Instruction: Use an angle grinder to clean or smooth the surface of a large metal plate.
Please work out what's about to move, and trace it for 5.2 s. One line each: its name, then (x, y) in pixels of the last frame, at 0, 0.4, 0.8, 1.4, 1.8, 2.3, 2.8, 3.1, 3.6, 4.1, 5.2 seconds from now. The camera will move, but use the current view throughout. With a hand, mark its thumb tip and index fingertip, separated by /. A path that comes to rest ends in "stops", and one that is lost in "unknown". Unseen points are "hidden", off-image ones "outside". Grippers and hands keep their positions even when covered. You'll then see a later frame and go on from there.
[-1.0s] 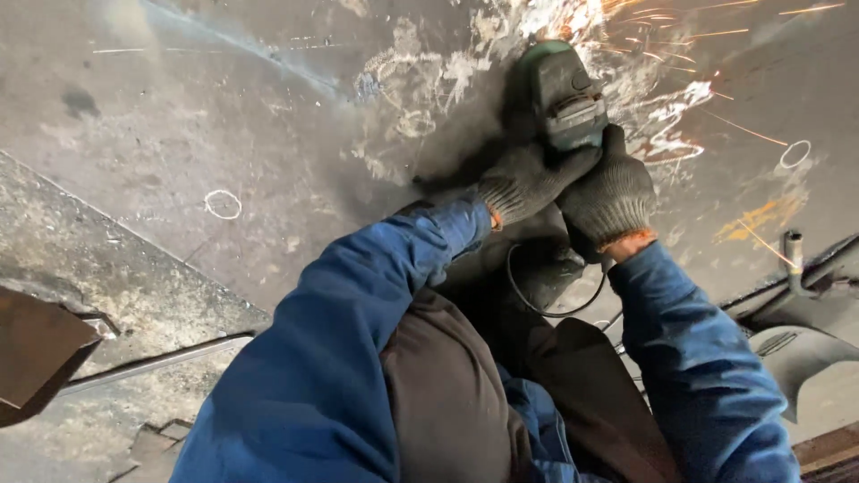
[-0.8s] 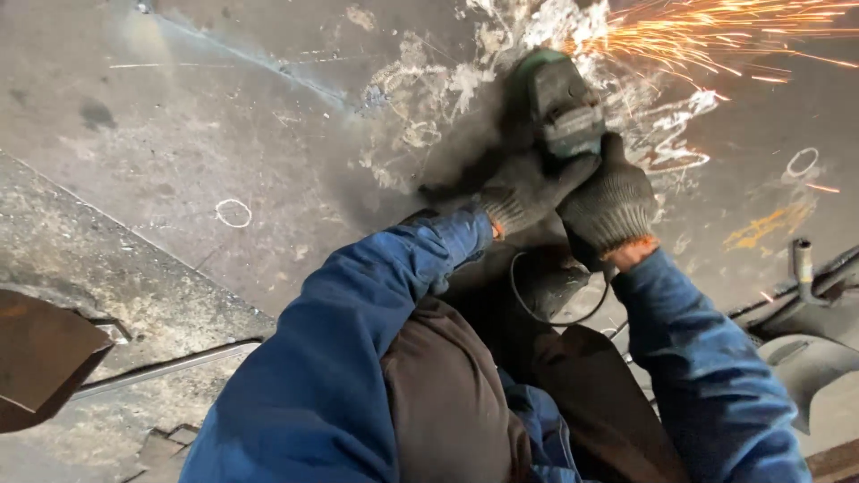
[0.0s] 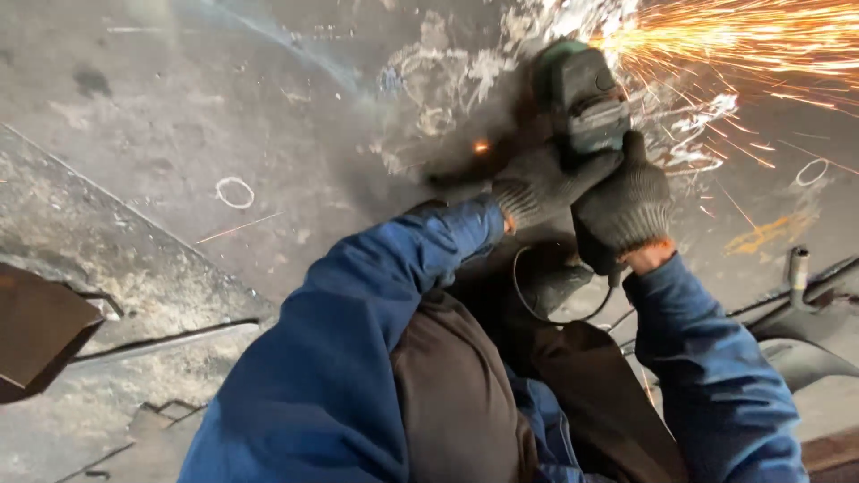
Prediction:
corded angle grinder with green disc: (595, 137) (598, 147) (599, 141) (605, 131) (602, 131) (598, 128) (596, 128) (604, 129) (603, 122) (610, 120) (624, 98)
left hand: (640, 153)/(613, 137) (611, 164)/(622, 125) (612, 169)/(624, 149) (618, 161)/(627, 144) (620, 160)/(622, 141) (617, 160)/(619, 138) (621, 168)/(614, 133) (624, 158)/(622, 128) (624, 152)/(619, 130) (647, 134)/(610, 101) (646, 136)/(649, 114)
right hand: (599, 163)/(619, 148) (598, 163)/(617, 155) (590, 168)/(618, 153) (598, 158)/(625, 144) (603, 155)/(619, 146) (597, 152)/(614, 141) (600, 152)/(614, 141) (615, 149)/(617, 142) (609, 145)/(620, 138) (607, 142)/(630, 126) (616, 131)/(643, 108)

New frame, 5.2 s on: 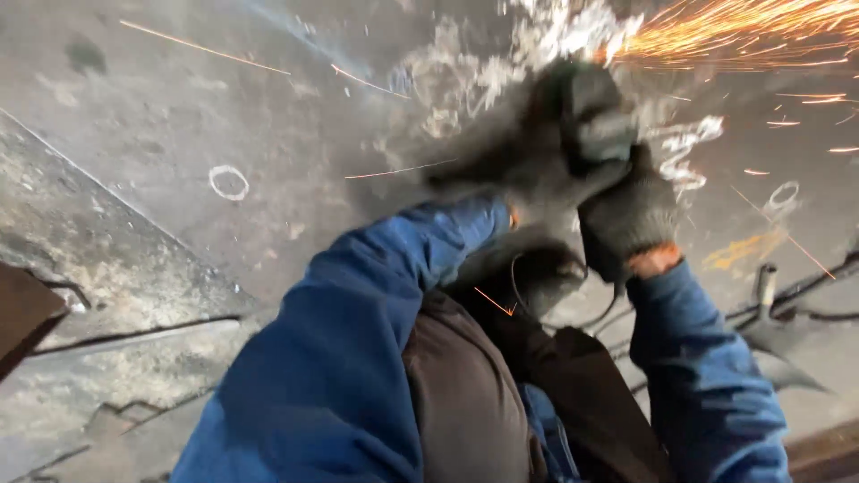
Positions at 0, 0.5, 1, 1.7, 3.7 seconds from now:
corded angle grinder with green disc: (604, 145) (609, 150) (613, 152) (600, 151) (433, 209)
left hand: (624, 179)/(626, 160) (617, 203)/(629, 134) (642, 160)/(636, 137) (611, 196)/(622, 163) (473, 205)/(448, 207)
right hand: (597, 174)/(620, 154) (618, 164)/(624, 145) (610, 166)/(627, 152) (608, 159)/(598, 146) (498, 258)/(496, 244)

